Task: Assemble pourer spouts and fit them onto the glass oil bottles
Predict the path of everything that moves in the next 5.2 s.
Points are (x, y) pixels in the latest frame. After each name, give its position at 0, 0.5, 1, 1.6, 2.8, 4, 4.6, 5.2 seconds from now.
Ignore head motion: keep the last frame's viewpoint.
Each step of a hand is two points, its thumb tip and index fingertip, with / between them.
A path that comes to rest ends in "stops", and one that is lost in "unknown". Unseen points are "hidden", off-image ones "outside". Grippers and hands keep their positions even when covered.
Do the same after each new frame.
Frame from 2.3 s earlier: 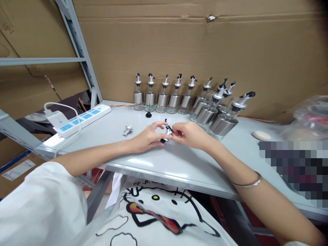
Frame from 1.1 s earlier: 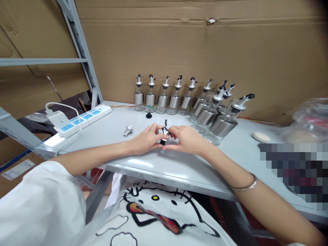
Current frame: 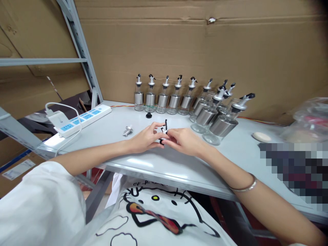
left hand: (164, 146)/(167, 139) (164, 145)/(167, 136) (164, 145)/(167, 137) (163, 145)/(167, 137) (163, 142)/(166, 135) (163, 134)/(156, 134) (160, 132)/(157, 136) (160, 139)/(159, 135)
right hand: (164, 141)/(171, 143) (163, 139)/(169, 142) (164, 139)/(169, 141) (164, 139)/(169, 142) (165, 137)/(167, 138) (163, 138)/(159, 131) (164, 136)/(161, 134) (164, 139)/(164, 135)

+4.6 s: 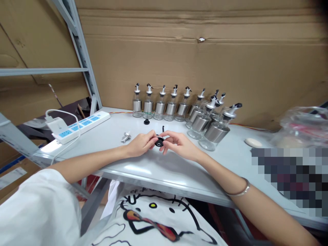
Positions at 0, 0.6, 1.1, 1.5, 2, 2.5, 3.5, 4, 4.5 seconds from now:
silver pourer spout with black stopper and lever: (159, 141) (159, 142) (159, 143) (160, 145) (170, 131) (183, 127) (244, 104) (253, 105) (315, 98)
left hand: (158, 138)/(154, 143) (157, 146)/(156, 142) (157, 148)/(158, 141) (158, 151)/(158, 143) (149, 139)/(152, 130) (141, 140)/(140, 131) (150, 132)/(151, 129) (149, 133)/(152, 130) (143, 126)/(144, 116)
right hand: (161, 143)/(158, 140) (161, 145)/(161, 141) (160, 148)/(157, 142) (163, 151)/(159, 145) (172, 138)/(165, 132) (174, 125)/(179, 136) (229, 105)/(249, 97) (234, 105)/(252, 101) (277, 90)/(327, 77)

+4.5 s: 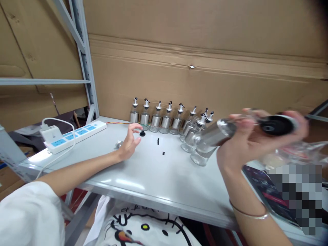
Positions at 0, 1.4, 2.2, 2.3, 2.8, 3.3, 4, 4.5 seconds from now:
silver pourer spout with black stopper and lever: (278, 125) (184, 135) (174, 141) (173, 141) (171, 138) stops
glass oil bottle with steel sleeve: (213, 136) (161, 168) stops
left hand: (139, 138)/(141, 129) (145, 142)/(145, 134) (158, 191)/(164, 170) (159, 192)/(164, 172) (159, 193)/(163, 174) (159, 192)/(163, 172) (161, 192)/(167, 169) (160, 192)/(168, 167)
right hand: (250, 116)/(283, 109) (163, 159)/(184, 124) (163, 153)/(164, 138) (164, 154)/(164, 137) (177, 145)/(167, 137) (164, 158)/(169, 137) (166, 155)/(171, 140) (167, 150)/(171, 141)

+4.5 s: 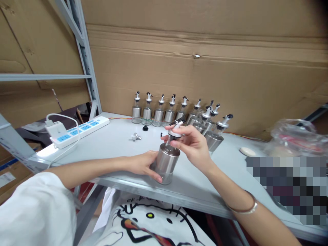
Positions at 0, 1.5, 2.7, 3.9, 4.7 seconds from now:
silver pourer spout with black stopper and lever: (175, 132) (274, 100) hidden hidden hidden
glass oil bottle with steel sleeve: (167, 161) (241, 120) hidden hidden hidden
left hand: (165, 184)/(171, 160) (165, 179)/(170, 163) (164, 181)/(171, 166) (161, 187)/(167, 165) (159, 182)/(164, 168)
right hand: (172, 144)/(175, 134) (244, 107)/(254, 95) (197, 113)/(196, 112) (168, 132)/(177, 131) (210, 104)/(211, 97)

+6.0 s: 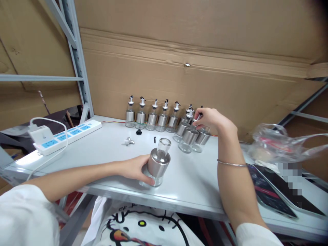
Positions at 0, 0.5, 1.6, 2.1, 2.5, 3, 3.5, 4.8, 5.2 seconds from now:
open glass oil bottle with steel sleeve: (158, 163) (159, 163) (159, 163) (159, 163) (159, 163) (160, 162) (169, 157) (194, 145) (194, 145)
bare silver spout body: (128, 141) (128, 141) (128, 141) (128, 141) (128, 141) (128, 141) (128, 141) (148, 146) (151, 155)
left hand: (156, 186)/(160, 168) (155, 187)/(162, 166) (156, 186)/(161, 166) (156, 186)/(161, 167) (156, 186)/(161, 168) (157, 185)/(163, 160) (151, 160)/(158, 161) (148, 157)/(145, 150) (152, 169)/(152, 162)
right hand: (196, 125)/(195, 120) (196, 119)/(195, 116) (167, 133)/(171, 133) (166, 139)/(169, 137) (164, 143)/(167, 143) (166, 140)/(166, 145) (173, 148)/(171, 138) (165, 145)/(162, 144) (157, 155)/(154, 150)

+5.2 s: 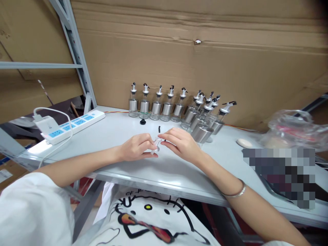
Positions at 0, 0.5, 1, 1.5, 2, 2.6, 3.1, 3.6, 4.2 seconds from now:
bare silver spout body: (155, 144) (158, 145) (160, 144) (159, 147) (160, 147) (160, 147) (160, 147) (160, 144) (163, 145)
left hand: (157, 157)/(156, 151) (157, 160)/(159, 147) (159, 158)/(163, 148) (159, 159)/(163, 151) stops
right hand: (162, 144)/(158, 139) (163, 142)/(161, 140) (164, 139)/(163, 139) (168, 141)/(163, 140) (166, 144)/(170, 142) (164, 147)/(167, 142) (162, 144)/(169, 146) (167, 143)/(158, 140) (168, 145)/(160, 142)

